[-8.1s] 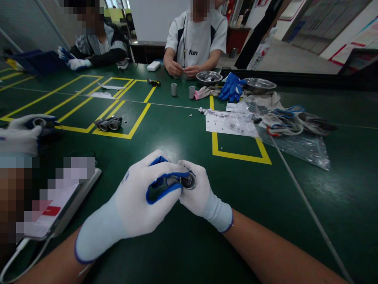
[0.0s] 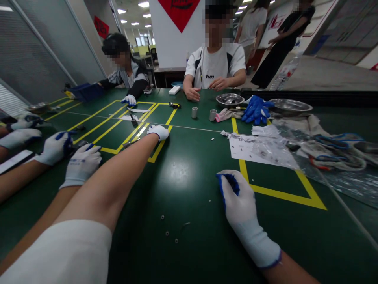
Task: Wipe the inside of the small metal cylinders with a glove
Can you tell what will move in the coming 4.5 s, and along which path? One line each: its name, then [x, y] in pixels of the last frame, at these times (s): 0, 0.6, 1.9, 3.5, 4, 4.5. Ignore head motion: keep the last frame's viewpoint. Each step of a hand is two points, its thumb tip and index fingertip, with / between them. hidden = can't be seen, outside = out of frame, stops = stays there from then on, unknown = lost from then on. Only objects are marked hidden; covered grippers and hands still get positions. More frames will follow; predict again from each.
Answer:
left hand: [171, 132]/[167, 127] [198, 223]/[183, 195] [148, 150]/[136, 139] [175, 202]/[174, 205] unknown
right hand: [220, 174]/[216, 178] [222, 179]/[218, 181] [216, 179]/[213, 182] [194, 205]/[191, 196] [194, 205]/[191, 196] [199, 207]/[195, 199]

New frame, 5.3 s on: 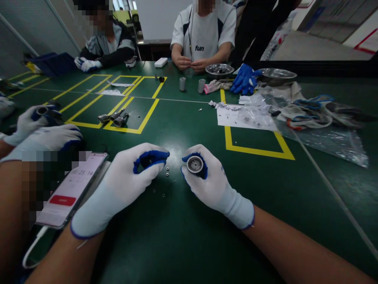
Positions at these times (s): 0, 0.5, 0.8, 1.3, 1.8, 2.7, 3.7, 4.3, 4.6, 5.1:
small metal cylinder: [195, 165] [190, 175] [189, 174] [186, 175] [191, 170] [195, 161] [196, 168] [189, 175] stops
left hand: [164, 162]/[166, 155] [183, 173]/[184, 171] [185, 174]/[182, 175] [187, 175]/[183, 181] [160, 155]/[162, 146] [101, 187]/[109, 182] [185, 173]/[187, 167] [187, 177]/[191, 177] [185, 174]/[188, 171] [187, 176]/[192, 173]
right hand: [185, 165]/[186, 162] [175, 177]/[180, 175] [176, 177]/[180, 175] [176, 178]/[178, 175] [181, 169]/[186, 169] [183, 165]/[187, 163] [181, 170]/[186, 171] [176, 178]/[180, 177] [178, 176]/[183, 175] [178, 177]/[184, 176]

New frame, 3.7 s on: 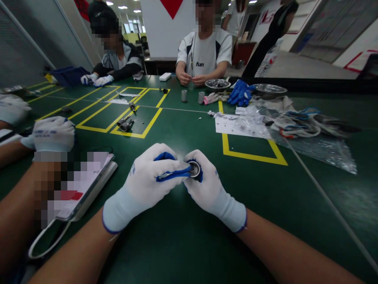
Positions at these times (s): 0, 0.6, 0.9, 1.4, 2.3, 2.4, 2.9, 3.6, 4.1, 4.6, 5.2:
small metal cylinder: [194, 169] [187, 175] [189, 172] [189, 174] [188, 176] [189, 172] [195, 167] [192, 170] [190, 174] [191, 168] [194, 163]
left hand: [183, 172]/[186, 167] [185, 176]/[189, 176] [184, 174]/[186, 171] [185, 175]/[190, 173] [187, 176]/[179, 173] [185, 170]/[180, 166] [166, 169]/[169, 170] [183, 173]/[185, 166] [188, 174]/[187, 176] [189, 173]/[191, 172] [169, 172]/[170, 172]
right hand: [180, 170]/[185, 171] [176, 178]/[179, 177] [177, 176]/[181, 174] [177, 177]/[182, 176] [179, 179]/[182, 176] [179, 175]/[183, 173] [184, 168]/[187, 169] [180, 173]/[184, 172] [179, 177]/[181, 175] [182, 173]/[182, 168] [184, 167]/[187, 163]

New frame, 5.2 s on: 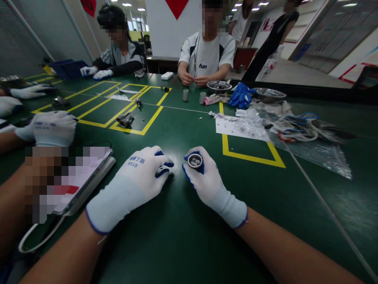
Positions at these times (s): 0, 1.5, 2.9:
small metal cylinder: [195, 161] [190, 166] [185, 171]
left hand: [169, 169]/[170, 170] [183, 169]/[188, 162] [184, 174]/[183, 179]
right hand: [185, 164]/[187, 161] [179, 173]/[180, 169] [176, 174]/[177, 173]

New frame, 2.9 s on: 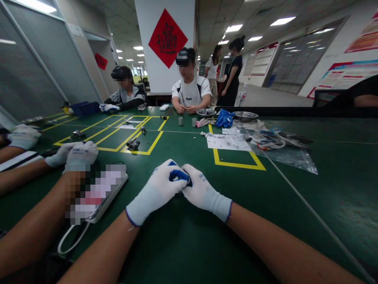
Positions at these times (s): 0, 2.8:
small metal cylinder: [187, 180] [190, 172]
left hand: [186, 181]/[186, 185] [187, 220]/[194, 209]
right hand: [180, 184]/[181, 182] [185, 176]/[186, 174]

